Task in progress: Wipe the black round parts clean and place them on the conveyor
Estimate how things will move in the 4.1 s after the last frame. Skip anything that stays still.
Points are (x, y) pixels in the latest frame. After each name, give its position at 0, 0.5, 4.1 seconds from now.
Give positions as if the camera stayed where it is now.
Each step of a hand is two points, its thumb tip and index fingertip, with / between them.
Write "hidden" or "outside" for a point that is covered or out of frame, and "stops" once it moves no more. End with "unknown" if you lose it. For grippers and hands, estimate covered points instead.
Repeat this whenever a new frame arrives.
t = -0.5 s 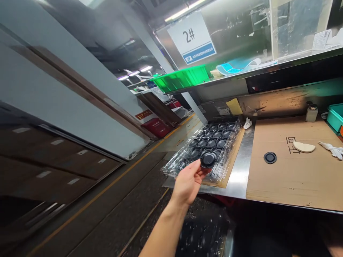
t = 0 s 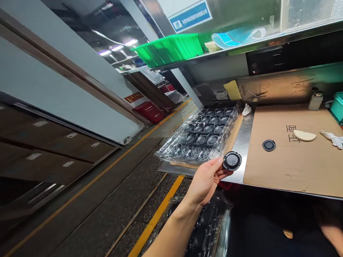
left hand: (226, 158)/(231, 160) (231, 161)/(236, 163) (295, 186)/(299, 176)
right hand: (314, 208)/(312, 208) (312, 209)/(310, 207) (341, 239)/(332, 229)

